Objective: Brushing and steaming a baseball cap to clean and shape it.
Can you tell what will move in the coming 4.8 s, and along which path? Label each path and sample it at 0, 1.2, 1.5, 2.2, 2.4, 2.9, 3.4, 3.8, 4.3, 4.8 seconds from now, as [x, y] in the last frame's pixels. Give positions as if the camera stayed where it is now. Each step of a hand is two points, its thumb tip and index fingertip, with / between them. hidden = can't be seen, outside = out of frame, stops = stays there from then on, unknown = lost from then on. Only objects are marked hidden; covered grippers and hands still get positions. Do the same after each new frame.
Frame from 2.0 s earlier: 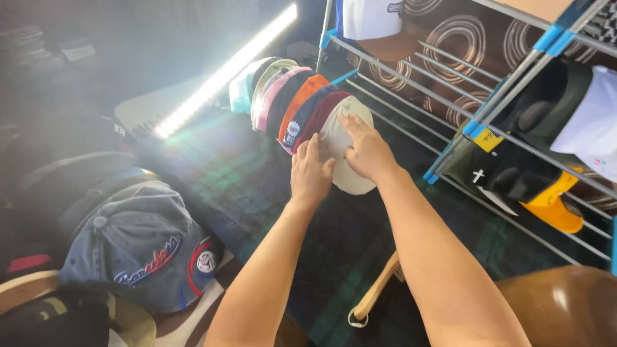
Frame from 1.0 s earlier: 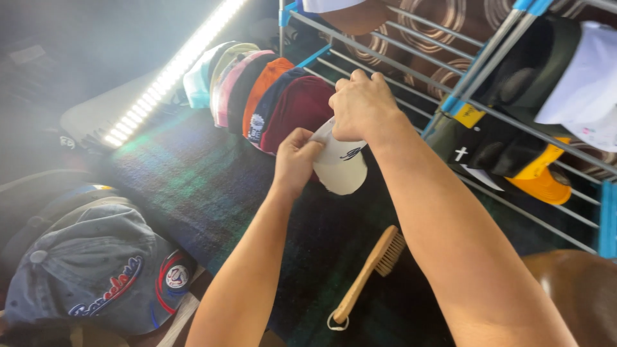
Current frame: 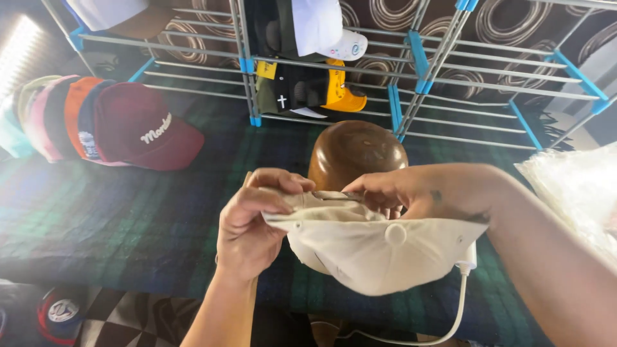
cream Red Sox baseball cap: [366, 241] [390, 205] [386, 197] [385, 205] [386, 207] [382, 215] stops
left hand: [287, 224]/[286, 214] [374, 125]/[375, 125] [363, 133]/[365, 133] [347, 137]/[352, 145] [324, 156]/[325, 160] [330, 225]/[326, 210] [331, 184]/[327, 160] [362, 141]/[369, 143] [359, 148]/[363, 140] [326, 219]/[321, 211]
right hand: [377, 236]/[340, 200] [422, 138]/[428, 129] [418, 145]/[419, 140] [456, 179]/[441, 172] [465, 194]/[452, 193] [420, 255]/[430, 236] [458, 225]/[463, 204] [447, 173]/[431, 171] [441, 164]/[426, 167] [428, 245]/[426, 228]

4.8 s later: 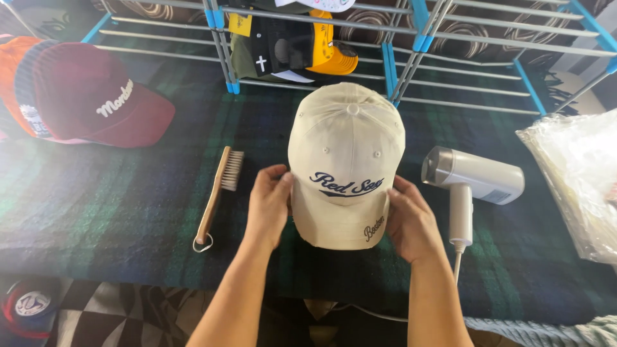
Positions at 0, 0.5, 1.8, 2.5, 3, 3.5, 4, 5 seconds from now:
wooden bristle brush: [218, 193] [218, 193] [218, 193] [218, 193] [218, 193] [217, 171] [430, 107] [377, 82]
left hand: [285, 175]/[281, 168] [285, 142]/[263, 112] [289, 102]/[316, 106] [283, 173]/[285, 159] [272, 177]/[267, 159] [219, 189]/[223, 186] [317, 207]/[297, 179] [311, 210]/[302, 188]
right hand: [391, 190]/[390, 174] [420, 151]/[431, 127] [410, 96]/[366, 94] [405, 166]/[400, 157] [414, 166]/[404, 160] [377, 230]/[363, 220] [436, 152]/[444, 115] [395, 85]/[388, 76]

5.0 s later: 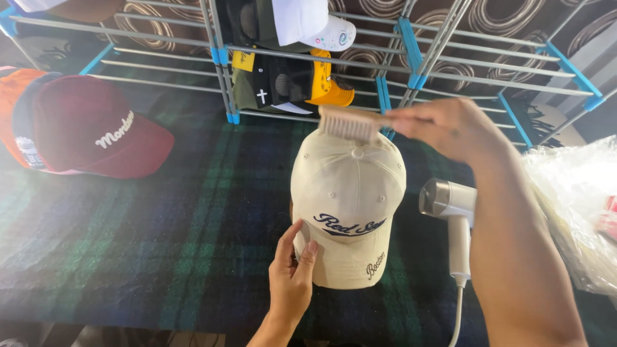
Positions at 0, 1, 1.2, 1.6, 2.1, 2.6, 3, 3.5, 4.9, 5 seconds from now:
wooden bristle brush: [378, 123] [392, 140] [388, 122] [383, 135] [398, 121] [424, 135] [431, 188] [419, 212] [410, 147] [422, 127]
right hand: [396, 127]/[387, 117] [415, 154]/[403, 135] [403, 125]/[394, 119] [407, 140]/[394, 128] [410, 122]/[406, 120] [446, 153]/[439, 135] [451, 199]/[438, 191] [429, 229]/[425, 214] [433, 152]/[419, 149] [443, 138]/[430, 127]

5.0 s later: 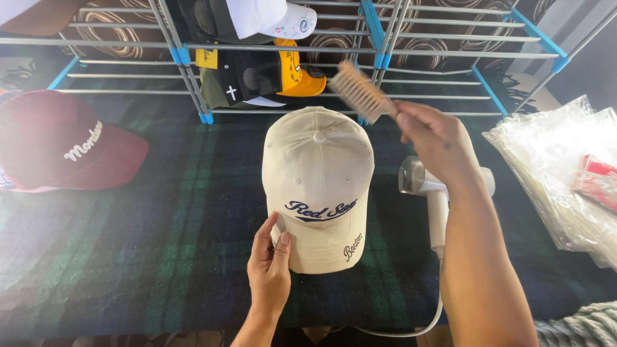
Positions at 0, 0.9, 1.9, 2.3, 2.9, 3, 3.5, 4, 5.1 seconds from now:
wooden bristle brush: [384, 106] [409, 164] [393, 165] [377, 132] [381, 138] [397, 125] [369, 182] [299, 112] [253, 157]
left hand: [285, 238]/[277, 215] [284, 238]/[275, 217] [284, 237]/[274, 216] [284, 236]/[275, 216] [284, 237]/[277, 215] [284, 238]/[275, 216] [349, 254]/[330, 206] [297, 126]/[299, 103] [248, 150]/[235, 162]
right hand: [404, 115]/[393, 106] [419, 196]/[424, 165] [406, 184]/[400, 169] [393, 146]/[386, 135] [406, 156]/[386, 141] [418, 139]/[409, 126] [373, 225]/[392, 201] [358, 160]/[361, 145] [368, 173]/[374, 143]

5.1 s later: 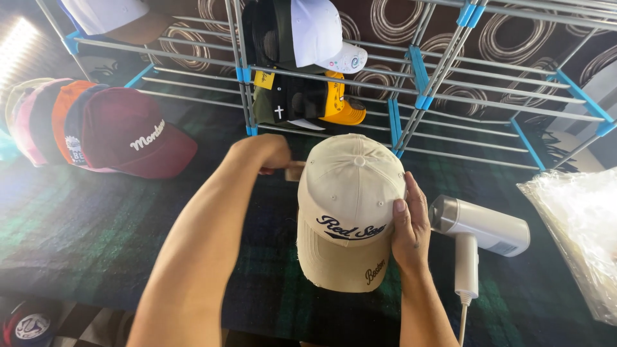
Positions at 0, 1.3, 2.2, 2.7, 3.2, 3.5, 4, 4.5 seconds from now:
wooden bristle brush: [292, 171] [278, 193] [298, 182] [329, 165] [354, 152] [308, 142] [354, 141] [309, 119]
left hand: [289, 163]/[275, 172] [276, 211]/[268, 187] [296, 203]/[287, 173] [314, 176]/[328, 151] [338, 157]/[357, 145] [295, 150]/[299, 150] [349, 145]/[355, 147] [299, 122]/[299, 129]

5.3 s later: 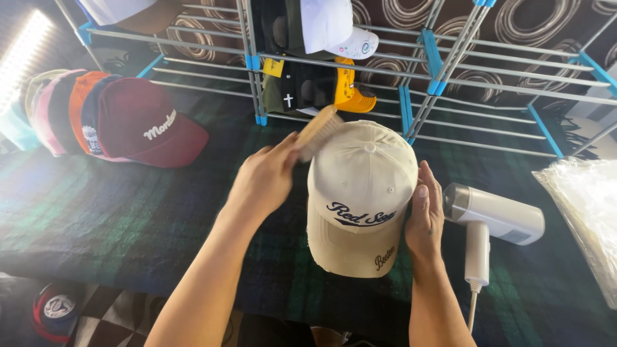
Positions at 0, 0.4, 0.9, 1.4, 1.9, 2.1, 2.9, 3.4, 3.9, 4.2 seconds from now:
wooden bristle brush: [305, 143] [330, 153] [305, 190] [303, 197] [295, 188] [294, 163] [329, 103] [334, 115] stops
left hand: [293, 158]/[298, 136] [319, 169]/[321, 141] [306, 207]/[294, 178] [306, 215]/[293, 187] [297, 210]/[286, 183] [290, 186]/[295, 159] [319, 111]/[332, 107] [322, 109]/[327, 110] [307, 152]/[312, 159] [308, 109]/[320, 103]
right hand: [426, 191]/[426, 165] [432, 186]/[428, 166] [437, 187]/[429, 167] [437, 186]/[428, 169] [437, 186]/[428, 170] [436, 186]/[427, 168] [438, 184]/[425, 170] [436, 181]/[419, 169] stops

